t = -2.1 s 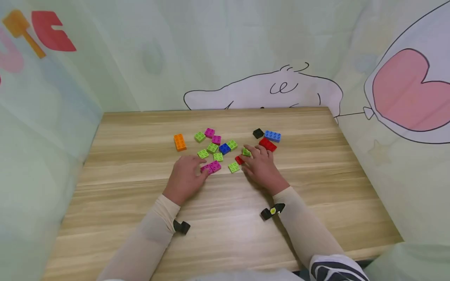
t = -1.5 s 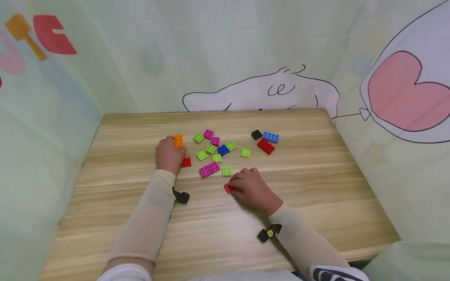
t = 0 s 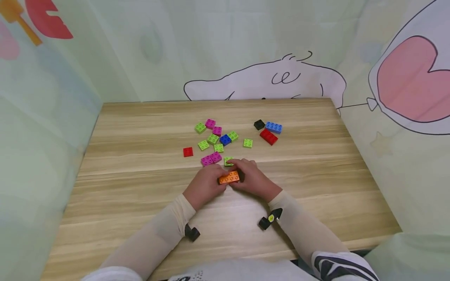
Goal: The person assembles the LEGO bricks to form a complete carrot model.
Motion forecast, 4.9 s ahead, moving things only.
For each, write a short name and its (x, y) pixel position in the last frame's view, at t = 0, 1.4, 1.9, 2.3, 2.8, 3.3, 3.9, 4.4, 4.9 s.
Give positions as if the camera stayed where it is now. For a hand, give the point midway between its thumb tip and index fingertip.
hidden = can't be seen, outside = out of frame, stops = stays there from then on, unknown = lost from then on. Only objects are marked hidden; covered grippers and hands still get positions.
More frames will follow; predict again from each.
long orange LEGO brick: (229, 178) (228, 172) (227, 172) (227, 172) (231, 172) (241, 183) (242, 185) (239, 176) (235, 178)
long red LEGO brick: (269, 137) (247, 159) (239, 170) (238, 170) (243, 170) (254, 178) (255, 180) (251, 173) (246, 172)
long light blue LEGO brick: (274, 127) (274, 127) (274, 127) (274, 127) (274, 127) (274, 127) (274, 129) (247, 135) (226, 171)
left hand: (220, 180) (219, 172) (219, 173) (219, 173) (222, 170) (254, 133) (264, 127) (235, 136) (216, 173)
right hand: (220, 173) (236, 158) (228, 170) (227, 171) (231, 171) (241, 178) (242, 180) (238, 175) (234, 173)

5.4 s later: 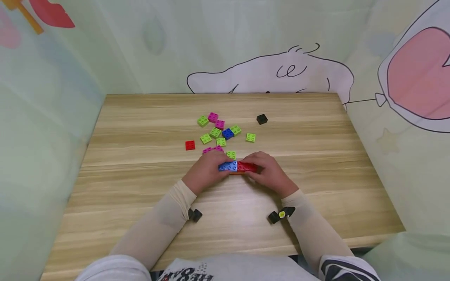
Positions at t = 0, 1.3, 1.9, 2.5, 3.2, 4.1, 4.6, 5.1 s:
black square LEGO brick: (262, 119) (261, 120) (265, 124) (252, 163) stops
magenta square LEGO brick: (218, 149) (218, 149) (218, 149) (218, 149) (218, 149) (215, 151) (217, 151) (218, 160)
left hand: (225, 167) (224, 167) (224, 168) (224, 167) (225, 168) (216, 148) (211, 151) (211, 162)
right hand: (234, 167) (251, 125) (256, 124) (243, 163) (241, 160) (236, 164) stops

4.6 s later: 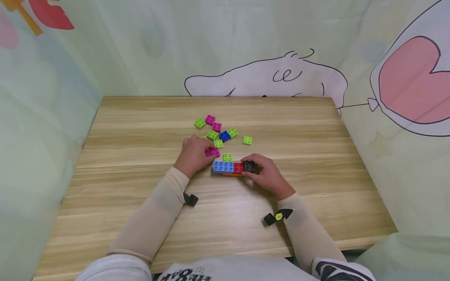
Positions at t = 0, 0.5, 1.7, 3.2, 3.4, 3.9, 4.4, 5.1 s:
magenta square LEGO brick: (214, 153) (215, 162) (218, 167) stops
lime green square LEGO brick: (233, 133) (233, 133) (233, 133) (233, 133) (233, 135) (234, 150) (226, 165) (225, 166)
left hand: (208, 153) (208, 163) (209, 163) (211, 168) stops
right hand: (233, 167) (231, 167) (231, 168) (225, 134) (223, 136) (225, 151) (216, 168) (219, 156)

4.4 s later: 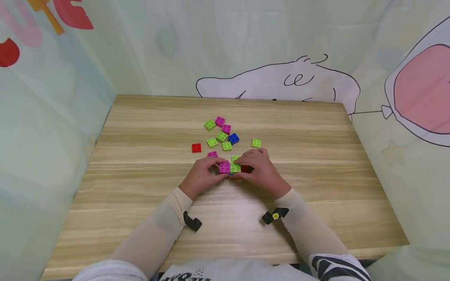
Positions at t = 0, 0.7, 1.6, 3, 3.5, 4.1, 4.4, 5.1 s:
dark blue square LEGO brick: (233, 138) (233, 138) (232, 142) (247, 167) stops
right hand: (225, 169) (229, 158) (222, 144) (236, 170) (235, 171) (235, 170) (235, 167) (217, 133)

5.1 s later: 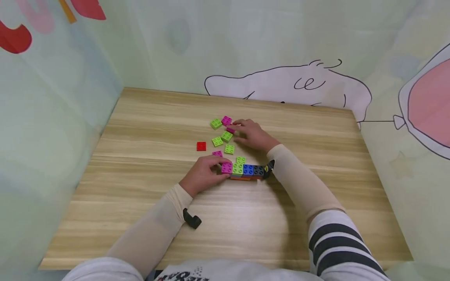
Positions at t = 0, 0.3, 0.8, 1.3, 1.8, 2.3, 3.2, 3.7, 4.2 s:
magenta square LEGO brick: (231, 130) (237, 132) (240, 157) (235, 166) (235, 166) (235, 167) (234, 164) stops
left hand: (222, 170) (223, 170) (224, 170) (224, 169) (225, 169) (225, 170) (225, 167) (213, 153) (213, 150)
right hand: (223, 133) (226, 135) (231, 157) (223, 168) (226, 169) (226, 170) (227, 166) (241, 165) (242, 164)

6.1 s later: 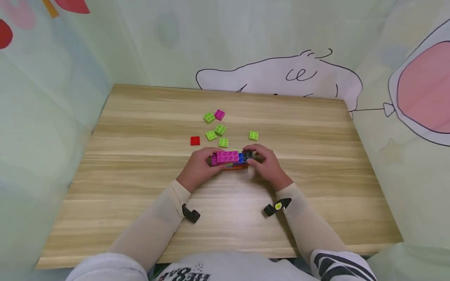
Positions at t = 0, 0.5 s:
right hand: (236, 153) (215, 131)

